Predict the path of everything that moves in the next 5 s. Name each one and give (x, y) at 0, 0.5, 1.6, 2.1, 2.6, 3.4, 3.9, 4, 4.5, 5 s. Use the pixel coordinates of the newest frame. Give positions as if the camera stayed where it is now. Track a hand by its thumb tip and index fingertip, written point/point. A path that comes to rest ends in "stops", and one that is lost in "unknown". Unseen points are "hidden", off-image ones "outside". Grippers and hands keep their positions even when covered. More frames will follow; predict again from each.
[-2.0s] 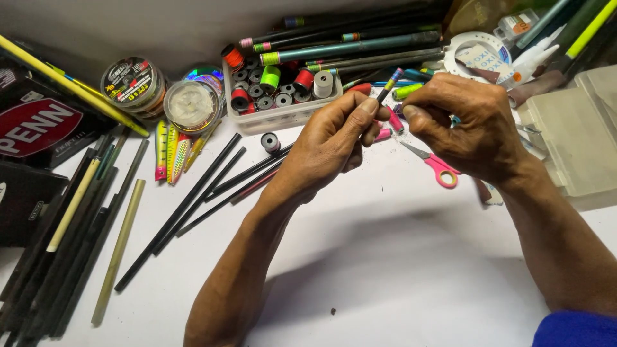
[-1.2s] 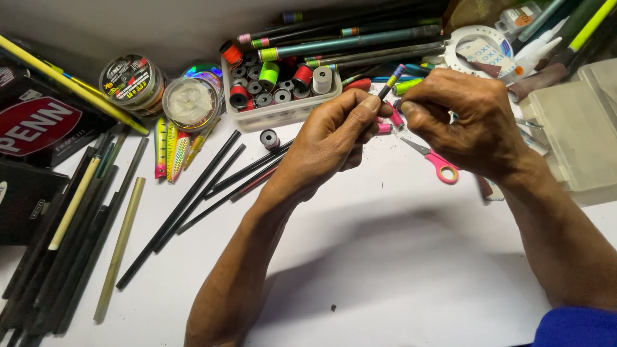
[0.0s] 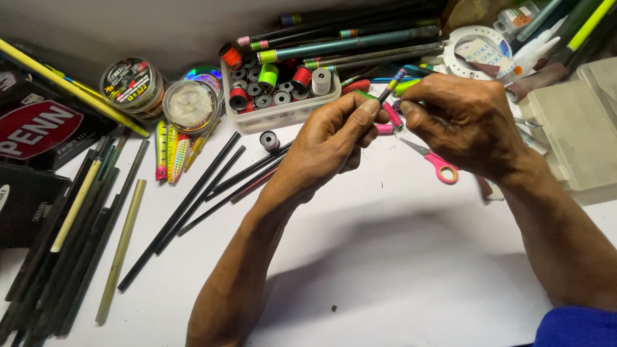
thin black rod with colorful thread-wrapped tip: (380, 100) (379, 99) (380, 100) (382, 100) (382, 101) (355, 102) (338, 118) (340, 121) (343, 128) (344, 128)
left hand: (374, 102)/(383, 124) (376, 103)/(375, 124) (375, 104)/(377, 125) (375, 100)/(389, 125) (377, 104)/(384, 125) (369, 102)/(354, 123) (357, 115)/(332, 133) (355, 119)/(330, 140) (362, 125)/(335, 144) (364, 126)/(338, 141)
right hand: (406, 102)/(402, 103) (408, 105)/(403, 105) (408, 102)/(403, 103) (408, 101)/(404, 106) (408, 102)/(402, 105) (375, 108)/(372, 116) (523, 20)/(520, 17) (579, 2)/(588, 19) (560, 22)/(568, 22) (542, 75)/(573, 58)

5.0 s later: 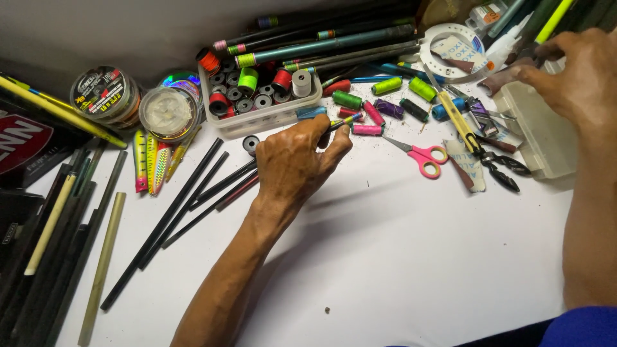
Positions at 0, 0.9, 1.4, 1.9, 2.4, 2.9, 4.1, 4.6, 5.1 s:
thin black rod with colorful thread-wrapped tip: (326, 131) (312, 147) (317, 149) (317, 151) (317, 152) (317, 153) (318, 155) (314, 153) (311, 141)
white glue bottle with orange label: (496, 59) (441, 78) (422, 116) (424, 118) (424, 118) (425, 119) (425, 120) (432, 98) (551, 23)
small white glue cap: (543, 89) (543, 89) (543, 89) (543, 89) (543, 89) (543, 89) (543, 89) (543, 89) (528, 58)
left hand: (344, 128)/(320, 144) (359, 139)/(329, 150) (360, 145)/(335, 154) (363, 147)/(336, 156) (363, 150)/(336, 156) (362, 151)/(336, 157) (362, 151)/(337, 158) (358, 151)/(332, 155) (315, 147)/(314, 120)
right hand: (513, 70)/(541, 53) (435, 85)/(443, 61) (405, 121)/(400, 123) (400, 126)/(401, 129) (403, 126)/(403, 128) (401, 126)/(401, 128) (401, 126)/(400, 131) (439, 99)/(421, 92) (539, 29)/(555, 5)

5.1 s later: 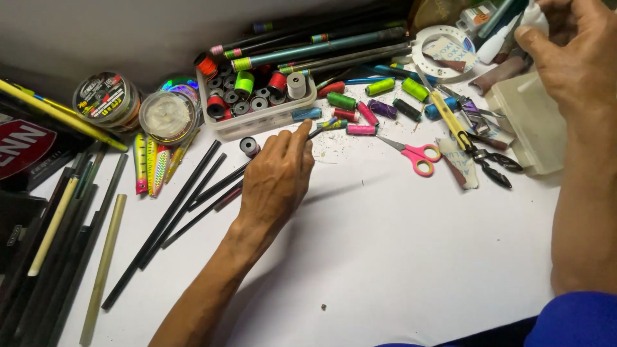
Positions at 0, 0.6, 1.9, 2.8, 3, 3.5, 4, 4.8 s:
thin black rod with colorful thread-wrapped tip: (304, 141) (305, 146) (304, 149) (307, 152) (307, 153) (305, 154) (310, 140) (330, 151)
white glue bottle with orange label: (533, 23) (490, 57) (489, 55) (488, 56) (486, 57) (479, 61) stops
small white glue cap: (513, 57) (506, 37) (512, 31) (511, 29) (508, 31) (504, 35) (498, 42) (498, 42)
yellow and black utility knife: (446, 117) (446, 117) (446, 117) (446, 117) (446, 117) (446, 117) (441, 117) (373, 117)
left hand: (308, 146)/(306, 120) (312, 150)/(313, 139) (309, 153)/(308, 143) (314, 157)/(316, 143) (314, 158)/(314, 144) (311, 154)/(312, 137) (319, 136)/(312, 127) (338, 145)/(337, 143)
right hand: (522, 29)/(536, 6) (490, 52)/(503, 49) (507, 40)/(511, 36) (504, 37)/(511, 33) (501, 37)/(508, 33) (501, 33)/(521, 14) (427, 108)/(435, 86) (343, 130)/(345, 124)

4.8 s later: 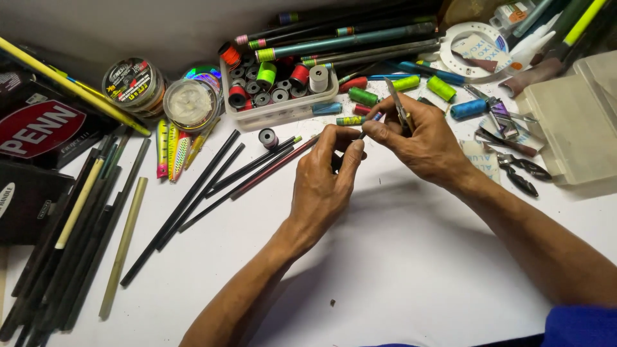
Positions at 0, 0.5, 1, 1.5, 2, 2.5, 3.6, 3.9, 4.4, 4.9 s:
yellow and black utility knife: (402, 113) (406, 113) (400, 100) (389, 145) (376, 151) (376, 150) (399, 134) (392, 158) hidden hidden
left hand: (362, 140)/(361, 138) (364, 140)/(363, 137) (355, 140)/(349, 125) (348, 132)/(348, 131) (348, 134)/(348, 134) (350, 136)/(350, 138) (345, 143)/(353, 143) (362, 139)/(363, 138) (350, 136)/(354, 142) (357, 138)/(358, 145)
right hand: (367, 125)/(370, 119) (374, 116)/(374, 119) (390, 106)/(379, 108) (373, 140)/(364, 127) (365, 150)/(365, 145) (366, 152)/(366, 149) (367, 143)/(364, 144) (359, 160)/(358, 162) (385, 132)/(366, 114) (379, 138)/(370, 133)

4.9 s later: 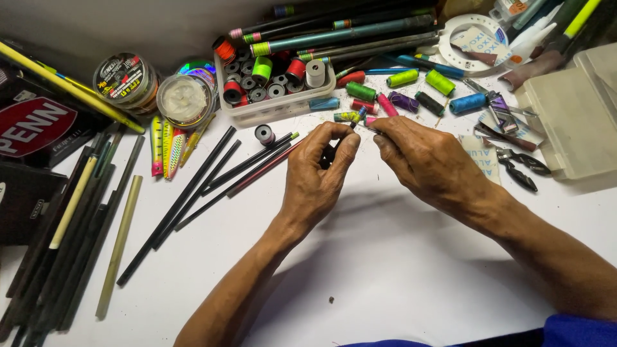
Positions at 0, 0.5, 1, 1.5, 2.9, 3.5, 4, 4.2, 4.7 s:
thin black rod with colorful thread-wrapped tip: (342, 140) (348, 142) (343, 138) (354, 142) (340, 163) (339, 155) (325, 135) (318, 143) (310, 125)
yellow and black utility knife: hidden hidden (388, 147) hidden (408, 166) stops
metal nail clipper: (488, 100) (488, 100) (488, 100) (488, 100) (488, 100) (488, 100) (476, 86) stops
left hand: (355, 134)/(356, 141) (361, 141)/(358, 148) (348, 140)/(341, 125) (355, 147)/(347, 120) (345, 138)/(354, 130) (347, 139)/(351, 131) (331, 127)/(339, 124) (318, 128)/(335, 126) (313, 118)/(320, 112)
right hand: (377, 134)/(367, 128) (372, 133)/(365, 130) (388, 154)/(383, 146) (354, 131)/(357, 138) (378, 104)/(368, 96) (397, 80)/(390, 81) (466, 83)/(459, 77) (485, 83)/(483, 76) (456, 67)/(467, 56)

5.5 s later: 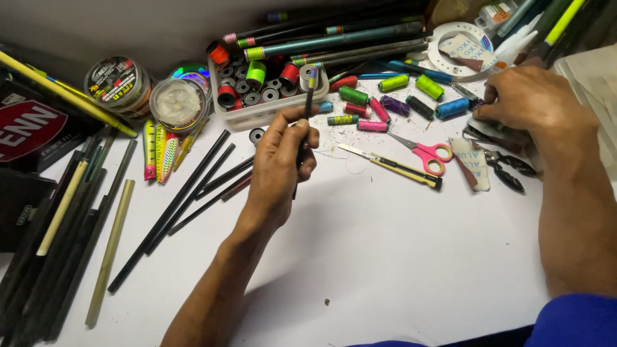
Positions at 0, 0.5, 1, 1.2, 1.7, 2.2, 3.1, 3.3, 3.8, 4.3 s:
thin black rod with colorful thread-wrapped tip: (304, 132) (333, 139) (343, 151) (345, 151) (342, 148) (340, 148) (337, 149) (339, 148) (337, 147) (333, 146)
purple lighter: hidden (435, 54) (375, 124) (376, 124) (376, 123) (374, 127) (377, 125) (379, 123) (375, 130) (372, 132)
left hand: (304, 123)/(317, 112) (331, 137)/(351, 146) (340, 145)/(361, 156) (341, 146)/(359, 156) (345, 148)/(350, 152) (337, 144)/(346, 144) (343, 153)/(341, 144) (342, 151)/(346, 149) (343, 146)/(344, 139) (338, 149)/(332, 134)
right hand: (478, 112)/(495, 105) (436, 55)/(437, 52) (374, 104)/(364, 137) (376, 103)/(363, 137) (376, 103)/(363, 132) (375, 111)/(358, 138) (377, 105)/(364, 134) (379, 103)/(369, 132) (374, 112)/(359, 137) (370, 111)/(356, 138)

